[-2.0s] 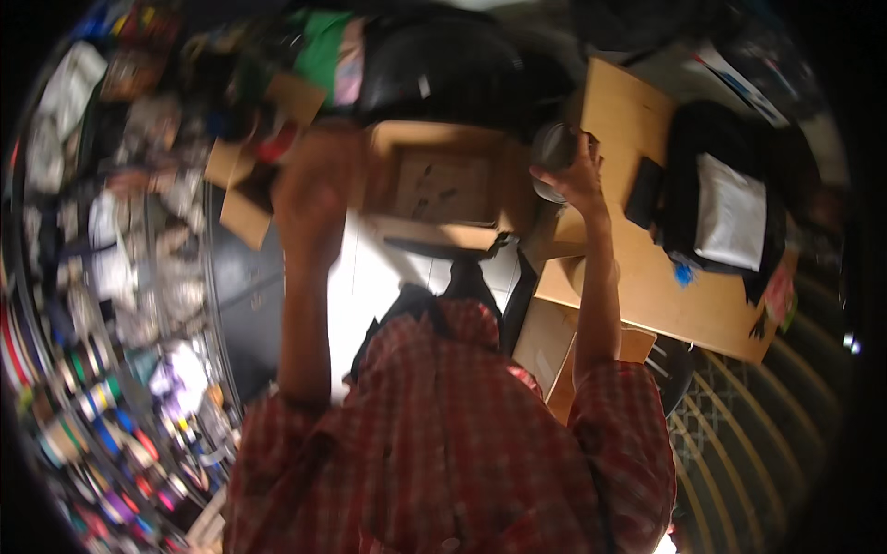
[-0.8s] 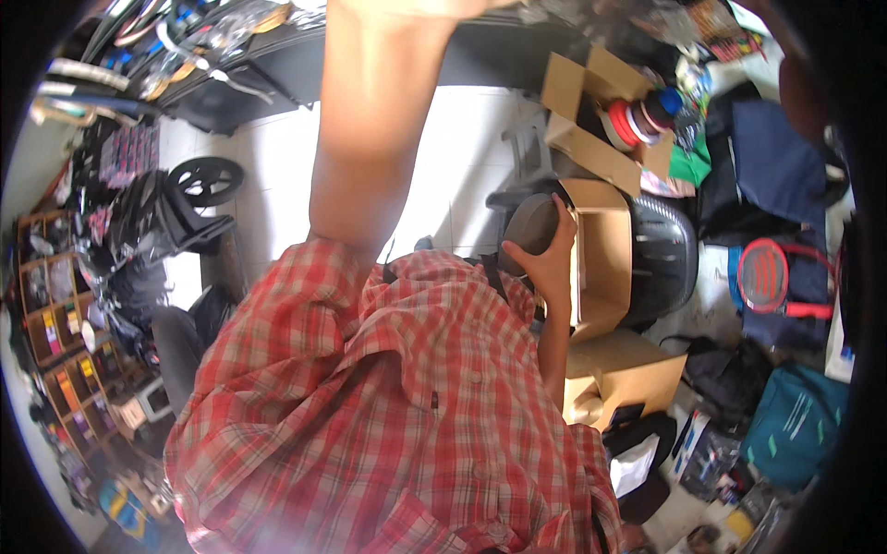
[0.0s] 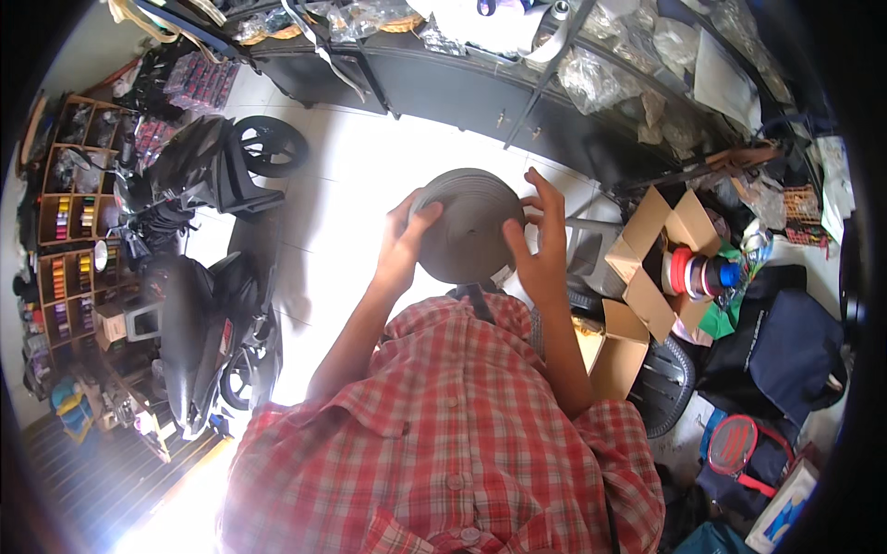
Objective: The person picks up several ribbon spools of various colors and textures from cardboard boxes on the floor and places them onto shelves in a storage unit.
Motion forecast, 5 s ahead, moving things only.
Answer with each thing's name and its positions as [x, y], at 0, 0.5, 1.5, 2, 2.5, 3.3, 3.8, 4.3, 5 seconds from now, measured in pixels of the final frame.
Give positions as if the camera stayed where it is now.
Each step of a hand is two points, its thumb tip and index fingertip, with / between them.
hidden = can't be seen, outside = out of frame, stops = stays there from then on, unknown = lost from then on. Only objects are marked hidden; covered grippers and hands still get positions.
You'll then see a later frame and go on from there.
gray webbing roll: [468, 226] [426, 162] [271, 90] [267, 92] [277, 111] [262, 107] [260, 112] [267, 113] [268, 84]
left hand: [438, 204]/[447, 196] [392, 125]/[397, 131] [207, 65]/[221, 59] [208, 69]/[225, 63] [236, 75]/[250, 70] [217, 81]/[228, 80] [210, 88]/[199, 80] [216, 93]/[228, 84] [230, 65]/[241, 57]
right hand: [501, 224]/[531, 174] [467, 123]/[456, 109] [314, 52]/[305, 38] [261, 57]/[260, 41] [266, 78]/[261, 60] [239, 87]/[238, 59] [237, 91]/[269, 32] [239, 93]/[240, 69] [250, 49]/[249, 42]

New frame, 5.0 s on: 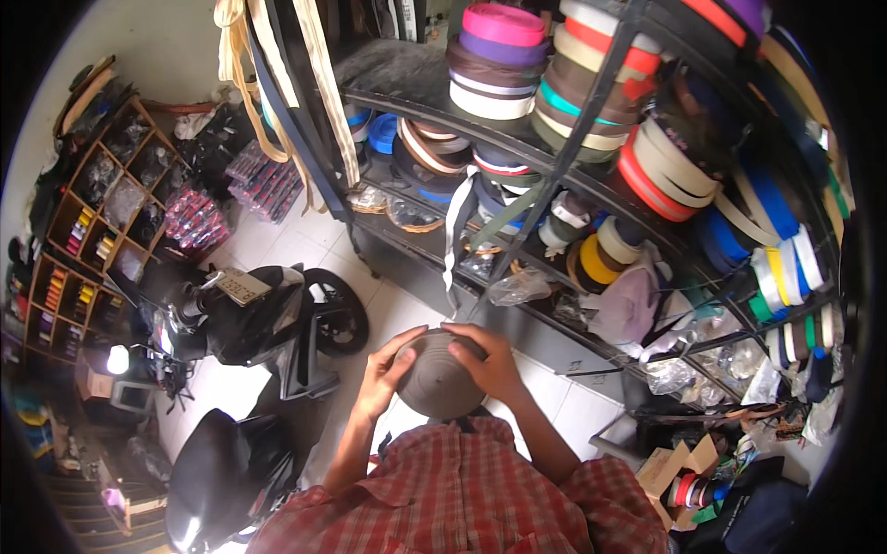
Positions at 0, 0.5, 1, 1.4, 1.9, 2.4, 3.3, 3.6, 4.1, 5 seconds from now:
gray webbing roll: [441, 374] [370, 244] [379, 98] [409, 33] [480, 45] [487, 65] [494, 60] [494, 60] [494, 60] hidden
pink and purple webbing rolls: [503, 36] [503, 36] [500, 30] [500, 25] [494, 10] [490, 17] [494, 21] [511, 27] stops
left hand: [417, 352]/[424, 333] [346, 225]/[335, 210] [353, 79]/[352, 69] [389, 21]/[404, 19] [477, 11]/[494, 16] [481, 16]/[500, 25] [467, 17]/[489, 25] [435, 86]/[451, 75] [544, 418]/[516, 434] outside
right hand: [453, 348]/[446, 328] [461, 102]/[501, 58] [468, 45]/[527, 12] [480, 31]/[538, 10] [471, 17]/outside [474, 28]/[537, 6] [481, 51]/[551, 38] [483, 255]/[517, 239] [521, 496]/[531, 495] outside

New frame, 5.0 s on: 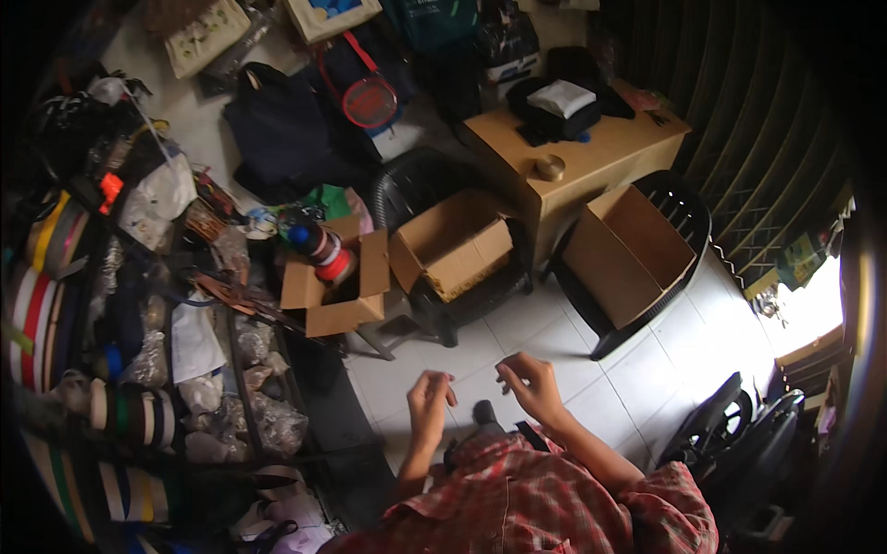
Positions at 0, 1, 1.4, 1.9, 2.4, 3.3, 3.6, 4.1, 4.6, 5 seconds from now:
gold satin ribbon roll: [549, 168] [549, 168] [524, 180] [454, 150] [371, 272] [305, 380] [260, 369] [240, 423] [297, 534] outside
left hand: [444, 375]/[451, 382] [457, 219]/[461, 224] [454, 205]/[460, 210] [431, 163]/[426, 160] [365, 288]/[359, 286] [316, 393]/[302, 397] [276, 381]/[264, 390] [262, 449]/[264, 463] [337, 551]/outside outside
right hand: [500, 369]/[502, 376] [536, 198]/[544, 165] [532, 197]/[529, 175] [469, 190]/[454, 153] [422, 273]/[380, 262] [322, 364]/[301, 375] [279, 346]/[260, 360] [256, 411]/[241, 428] [288, 498]/[290, 518] outside

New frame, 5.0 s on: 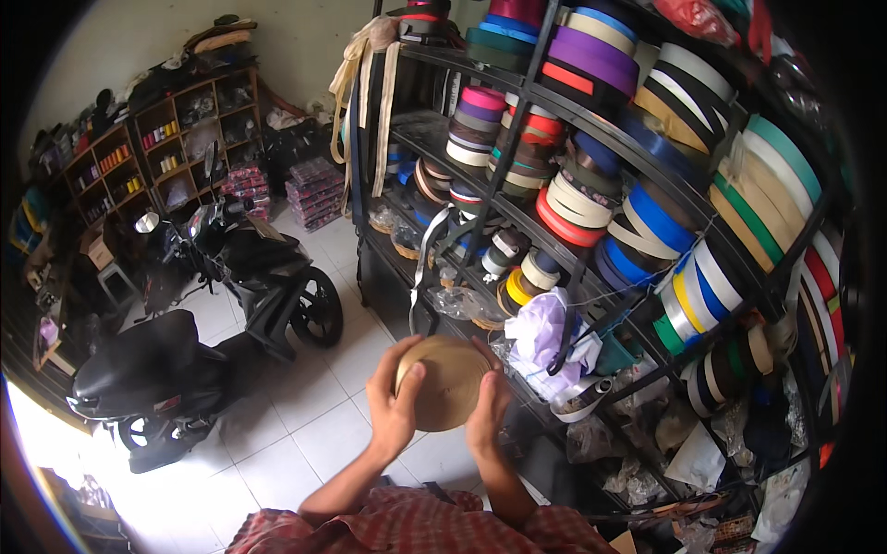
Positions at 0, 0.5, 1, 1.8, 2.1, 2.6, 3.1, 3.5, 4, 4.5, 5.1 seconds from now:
gold satin ribbon roll: [443, 384] [407, 288] [441, 183] [433, 77] [451, 79] [483, 93] stops
left hand: [423, 366]/[417, 338] [363, 285]/[378, 276] [441, 237]/[410, 164] [413, 75]/[442, 78] [442, 71]/[472, 80] [490, 93]/[502, 90] [492, 93]/[504, 93] [476, 93]/[489, 89] [458, 117]/[463, 101] [435, 307]/[468, 319] [387, 504]/[439, 526]
right hand: [490, 373]/[476, 344] [449, 300]/[448, 282] [472, 187]/[460, 181] [446, 96]/[458, 85] [457, 97]/[461, 92] [485, 100]/[490, 100] [485, 107]/[499, 106] [485, 117]/[499, 111] [471, 165]/[483, 161] [442, 301]/[480, 320] outside

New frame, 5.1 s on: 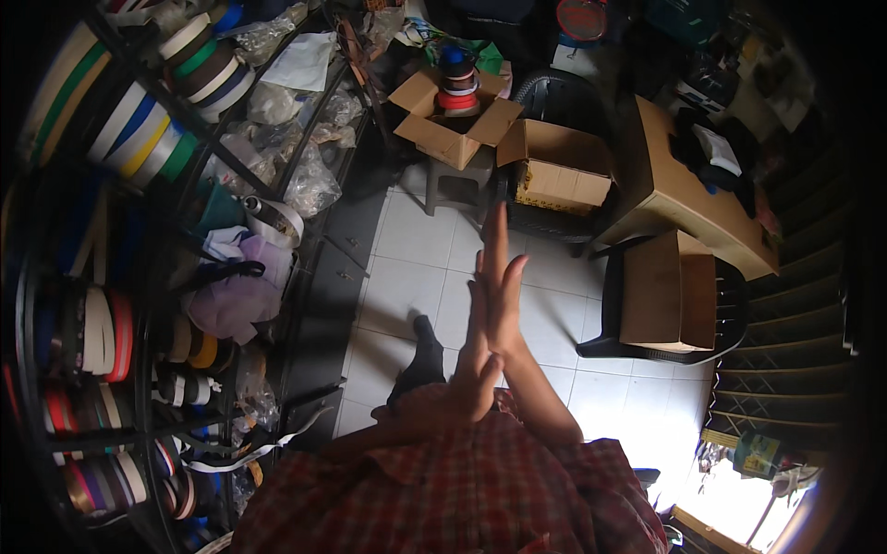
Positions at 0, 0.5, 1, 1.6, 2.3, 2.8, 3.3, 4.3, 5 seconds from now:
small blue ribbon roll: [453, 58] [453, 58] [453, 58] [453, 58] [451, 64] [486, 70] [530, 76] [606, 155] [671, 179]
black webbing roll: [456, 73] [456, 73] [456, 73] [456, 73] [456, 73] [456, 73] [448, 68] [524, 86] [619, 136]
left hand: [495, 354]/[476, 286] [466, 178]/[452, 139] [359, 68]/[373, 67] [444, 52]/[439, 55] [459, 69]/[445, 54] [486, 82]/[480, 62] [458, 76]/[438, 54] [532, 93]/[518, 73] [626, 147]/[620, 122]
right hand: [531, 258]/[499, 212] [487, 139]/[478, 120] [403, 111]/[402, 95] [473, 76]/[458, 84] [486, 67]/[474, 82] [494, 60]/[490, 73] [545, 71]/[534, 78] [600, 147]/[612, 164] [661, 186]/[674, 194]

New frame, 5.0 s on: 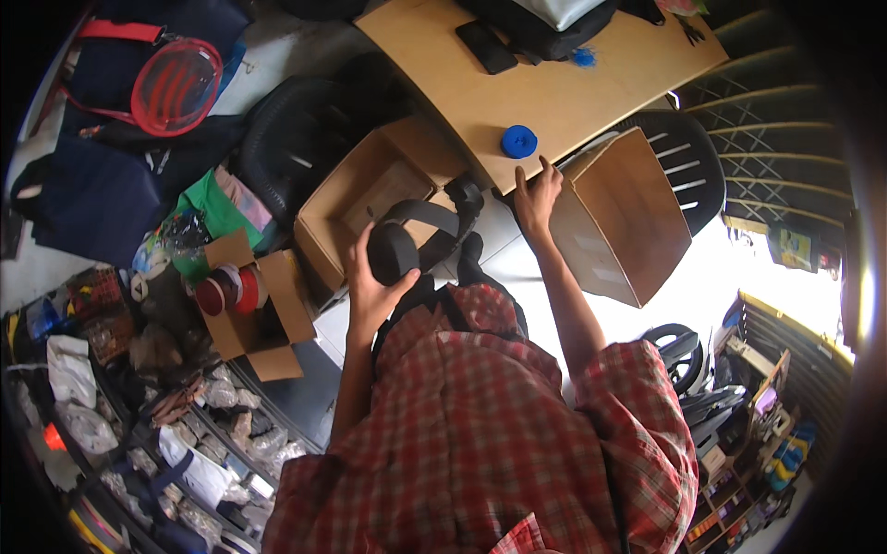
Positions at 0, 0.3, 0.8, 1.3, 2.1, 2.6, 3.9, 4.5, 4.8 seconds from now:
black webbing roll: [392, 253] [447, 256] [419, 246] [381, 266] [415, 248] [432, 313] [428, 326] [481, 147] [501, 95]
left hand: [415, 273]/[373, 225] [445, 290]/[456, 225] [406, 248]/[393, 225] [368, 244]/[361, 228] [398, 216]/[399, 207] [395, 284]/[407, 270] [389, 327]/[400, 308] [440, 231]/[442, 222] [447, 222]/[453, 220]
right hand: [511, 170]/[539, 155] [450, 260]/[443, 207] [440, 245]/[425, 208] [471, 215]/[449, 204] [447, 226]/[430, 196] [438, 290]/[433, 268] [429, 368]/[429, 298] [472, 174]/[501, 118] [493, 113]/[517, 75]

